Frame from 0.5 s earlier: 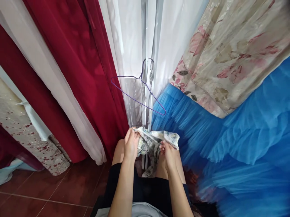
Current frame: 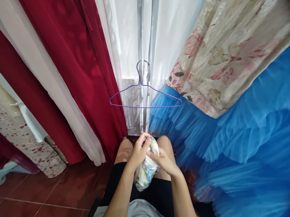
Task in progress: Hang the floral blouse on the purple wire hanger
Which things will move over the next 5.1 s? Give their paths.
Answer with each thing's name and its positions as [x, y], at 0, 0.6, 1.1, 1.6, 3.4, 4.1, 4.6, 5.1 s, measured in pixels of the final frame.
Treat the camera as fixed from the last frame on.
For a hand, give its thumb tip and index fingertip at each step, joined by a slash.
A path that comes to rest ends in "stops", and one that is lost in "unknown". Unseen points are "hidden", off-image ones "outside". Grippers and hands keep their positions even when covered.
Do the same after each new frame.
white floral blouse: [147, 164] [163, 132] [145, 127] [141, 125] [153, 121] [144, 128] [145, 127] [147, 122]
purple wire hanger: [144, 90] [144, 90] [144, 90] [139, 89] [167, 75] [145, 90] [148, 87] [148, 87]
left hand: [150, 140]/[153, 140] [137, 133]/[131, 140] [114, 120]/[114, 121] [111, 90]/[104, 84] [108, 115]/[126, 113] [137, 143]/[133, 135] [131, 142]/[117, 136] [148, 149]/[152, 153]
right hand: [148, 152]/[143, 149] [181, 94]/[182, 96] [163, 98]/[161, 96] [164, 101]/[163, 101] [207, 98]/[199, 99] [177, 135]/[170, 136] [150, 142]/[149, 150] [158, 130]/[155, 134]

